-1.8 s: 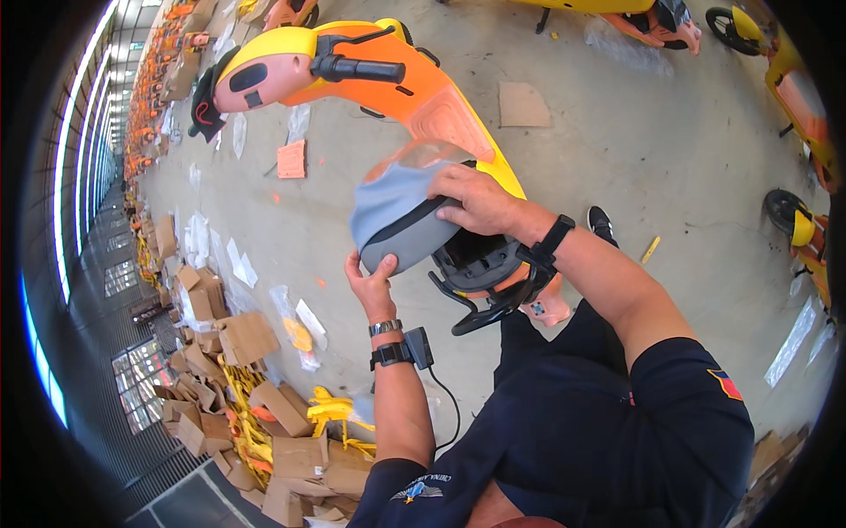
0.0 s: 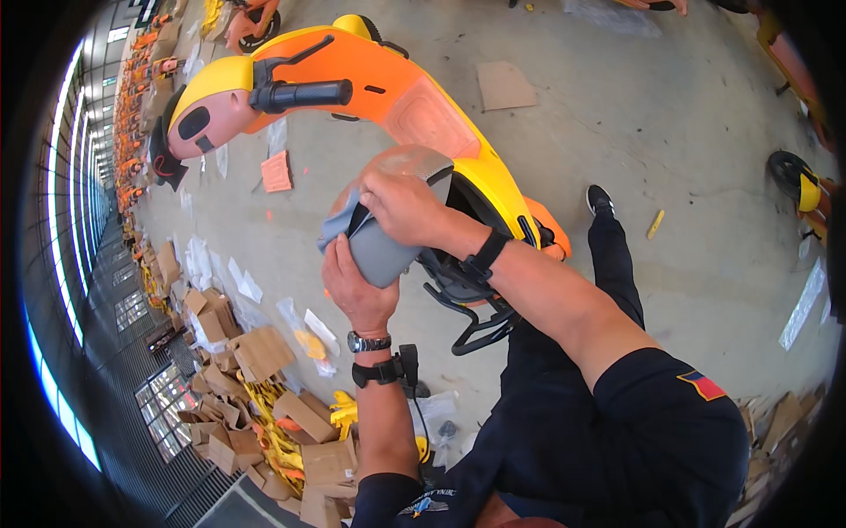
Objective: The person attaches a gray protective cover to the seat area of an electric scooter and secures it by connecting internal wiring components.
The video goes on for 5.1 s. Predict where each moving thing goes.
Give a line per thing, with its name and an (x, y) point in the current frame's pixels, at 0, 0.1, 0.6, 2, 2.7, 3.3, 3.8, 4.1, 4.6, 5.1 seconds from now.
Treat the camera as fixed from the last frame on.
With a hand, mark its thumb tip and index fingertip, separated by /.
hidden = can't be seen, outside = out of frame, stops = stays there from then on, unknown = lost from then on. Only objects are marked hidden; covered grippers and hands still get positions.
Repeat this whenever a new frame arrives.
gray and silver seat cover: (364, 187) (358, 186) (357, 183) (385, 132) (367, 143) (381, 138) (385, 104) (411, 35) (424, 63) (433, 59)
gray hinged scooter seat: (382, 242) (376, 239) (374, 222) (414, 168) (386, 182) (405, 180) (389, 141) (415, 74) (431, 102) (415, 12)
left hand: (392, 264)/(344, 235) (388, 260)/(340, 231) (384, 237)/(342, 211) (406, 198)/(377, 171) (376, 216)/(339, 194) (416, 209)/(382, 168) (395, 160)/(363, 125) (419, 92)/(392, 55) (434, 119)/(419, 76) (418, 23)/outside
right hand: (367, 202)/(374, 197) (367, 203)/(373, 198) (375, 203)/(377, 189) (456, 114)/(456, 113) (428, 134)/(429, 126) (434, 114)/(435, 114) (430, 92)/(433, 97) (462, 33)/(463, 40) (483, 67)/(480, 72) outside

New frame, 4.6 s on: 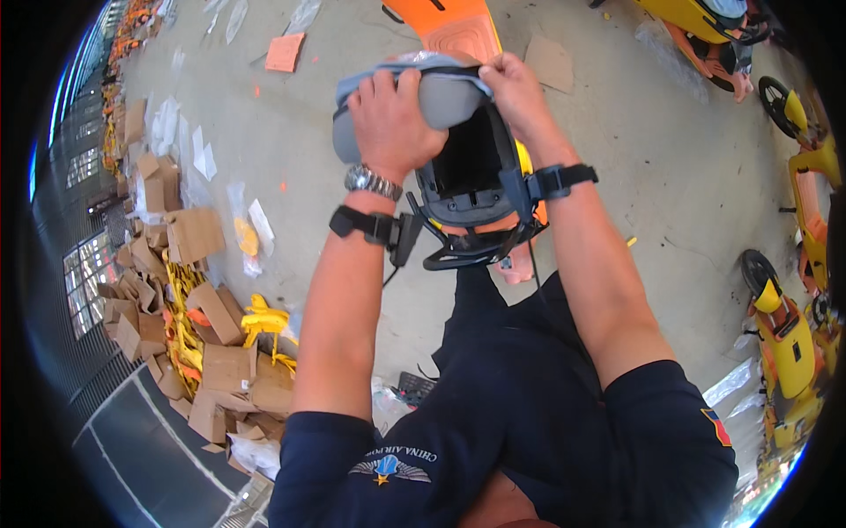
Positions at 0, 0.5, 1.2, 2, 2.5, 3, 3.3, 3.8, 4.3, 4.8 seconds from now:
gray and silver seat cover: (423, 63) (432, 58) (446, 51) (388, 94) (396, 90) (399, 109) (394, 111) (397, 115) (408, 131) (467, 165)
gray hinged scooter seat: (430, 102) (413, 11) (436, 90) (378, 138) (393, 131) (384, 152) (379, 154) (396, 152) (380, 177) (462, 184)
left hand: (433, 119)/(418, 76) (417, 23)/outside (467, 109)/(435, 48) (423, 159)/(375, 138) (420, 127)/(414, 148) (434, 123)/(454, 144) (430, 124)/(450, 142) (450, 125)/(462, 133) (449, 170)/(448, 167) (429, 219)/(448, 215)
right hand: (482, 67)/(479, 72) outside (472, 87)/(475, 81) (438, 105)/(433, 90) (452, 80)/(464, 74) (427, 113)/(438, 112) (425, 127)/(431, 112) (415, 116)/(423, 109) (432, 194)/(433, 187) (564, 150)/(567, 138)

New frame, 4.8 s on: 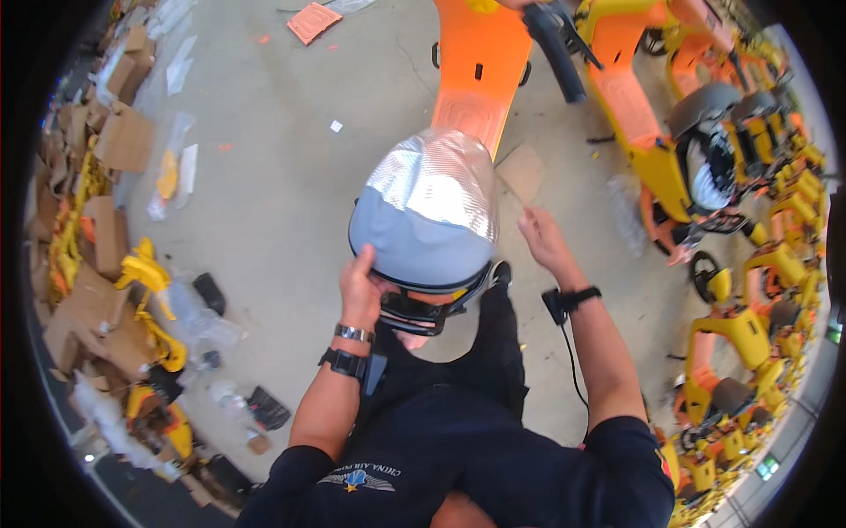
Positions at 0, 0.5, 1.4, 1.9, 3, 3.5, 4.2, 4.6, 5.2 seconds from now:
gray and silver seat cover: (430, 209) (414, 214) (428, 233) (429, 225) (434, 215) (436, 219) (428, 234) (427, 224) (431, 226)
left hand: (375, 249)/(391, 249) (340, 247)/(349, 260) (418, 155)/(421, 165) (416, 156)/(418, 158) (445, 168)/(430, 166) (429, 170)/(429, 152) (384, 203)/(382, 189) (393, 187)/(379, 191) (443, 213)/(449, 181)
right hand: (522, 227)/(527, 216) (476, 197)/(477, 196) (464, 162)/(456, 169) (469, 161)/(466, 162) (458, 157)/(462, 177) (479, 173)/(478, 173) (477, 236)/(495, 215) (457, 229)/(476, 195) (425, 264)/(431, 226)

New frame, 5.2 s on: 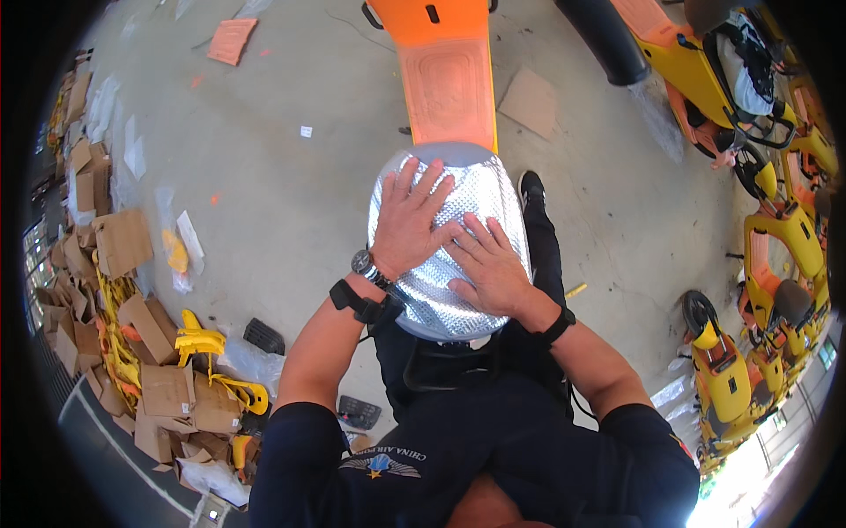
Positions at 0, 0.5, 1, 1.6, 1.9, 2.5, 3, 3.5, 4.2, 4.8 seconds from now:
gray and silver seat cover: (449, 243) (452, 236) (451, 230) (447, 225) (436, 225) (415, 149) (405, 105) (369, 96) (365, 79) (361, 117)
gray hinged scooter seat: (449, 243) (449, 243) (449, 243) (447, 233) (435, 252) (414, 207) (409, 164) (379, 152) (422, 146) (401, 182)
left hand: (459, 222)/(452, 180) (458, 228)/(450, 174) (414, 275)/(395, 240) (414, 282)/(396, 267) (370, 256)/(367, 252) (322, 163)/(334, 169) (322, 186)/(323, 138) (361, 177)/(349, 126) (400, 146)/(368, 98) (400, 170)/(360, 126)
right hand: (457, 286)/(450, 242) (501, 218)/(518, 183) (537, 250)/(528, 244) (520, 279)/(524, 270) (513, 294)/(522, 259) (497, 230)/(501, 174) (505, 173)/(503, 127) (423, 127)/(418, 120) (412, 45)/(439, 41) (396, 110)/(410, 111)

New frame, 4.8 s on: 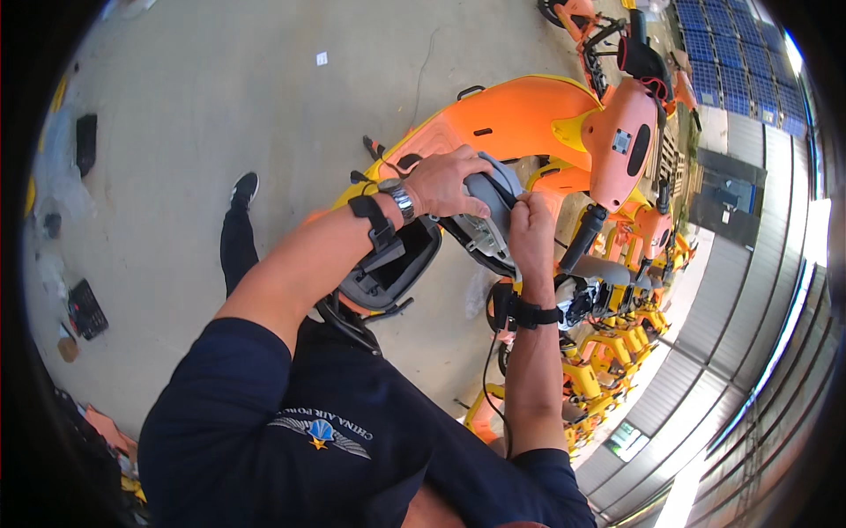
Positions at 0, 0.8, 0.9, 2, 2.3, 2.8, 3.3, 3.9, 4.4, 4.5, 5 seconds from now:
gray and silver seat cover: (501, 178) (477, 223) (482, 224) (514, 197) (515, 192) (522, 193) (529, 202) (521, 186) (522, 197) stops
gray hinged scooter seat: (486, 222) (443, 236) (442, 233) (475, 196) (474, 192) (488, 194) (499, 200) (495, 196) (488, 195) (491, 196) (483, 193)
left hand: (484, 215)/(488, 175) (423, 220)/(434, 201) (426, 216)/(436, 197) (468, 159)/(467, 158) (481, 152)/(479, 153) (491, 166)/(486, 167) (491, 173)/(487, 174) (465, 179)/(477, 160) (453, 146)/(449, 129) (462, 139)/(455, 123) (467, 148)/(462, 128)
right hand: (523, 204)/(518, 207) (459, 240)/(460, 236) (454, 237)/(457, 234) (467, 220)/(496, 202) (468, 218)/(502, 200) (482, 209)/(513, 195) (488, 201)/(517, 191) (504, 219)/(517, 209) (504, 178)/(508, 178) (498, 179)/(504, 178) (513, 160)/(514, 162)

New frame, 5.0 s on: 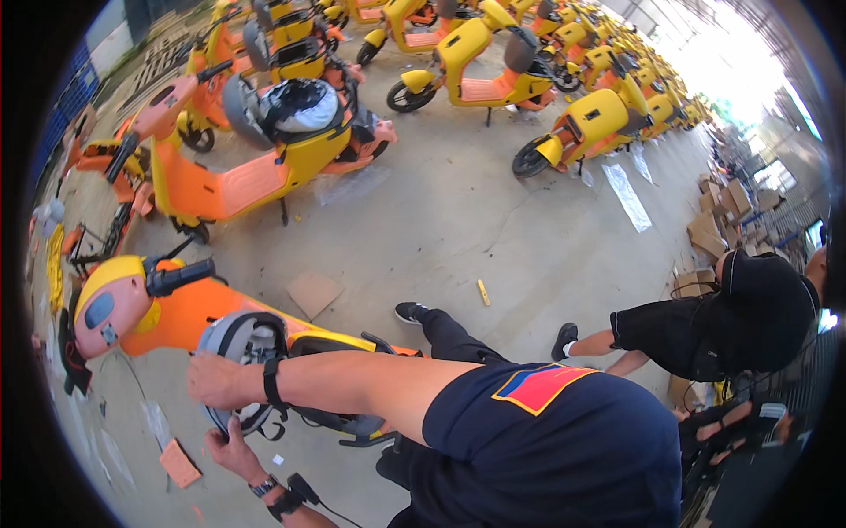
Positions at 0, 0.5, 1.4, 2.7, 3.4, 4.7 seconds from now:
gray and silver seat cover: (219, 338) (213, 377) (215, 401) (208, 357) (223, 368) (237, 347)
gray hinged scooter seat: (246, 364) (231, 391) (241, 373) (244, 341) (254, 359) (252, 376)
left hand: (232, 420)/(228, 437) (236, 402)/(236, 431) (211, 371)/(207, 376) (198, 322)/(201, 323) (229, 346)/(218, 346) (252, 379)/(237, 379)
right hand: (207, 395)/(207, 390) (198, 391)/(200, 378) (179, 354)/(185, 348) (194, 281)/(182, 279) (223, 317)/(214, 312) (253, 373)/(243, 370)

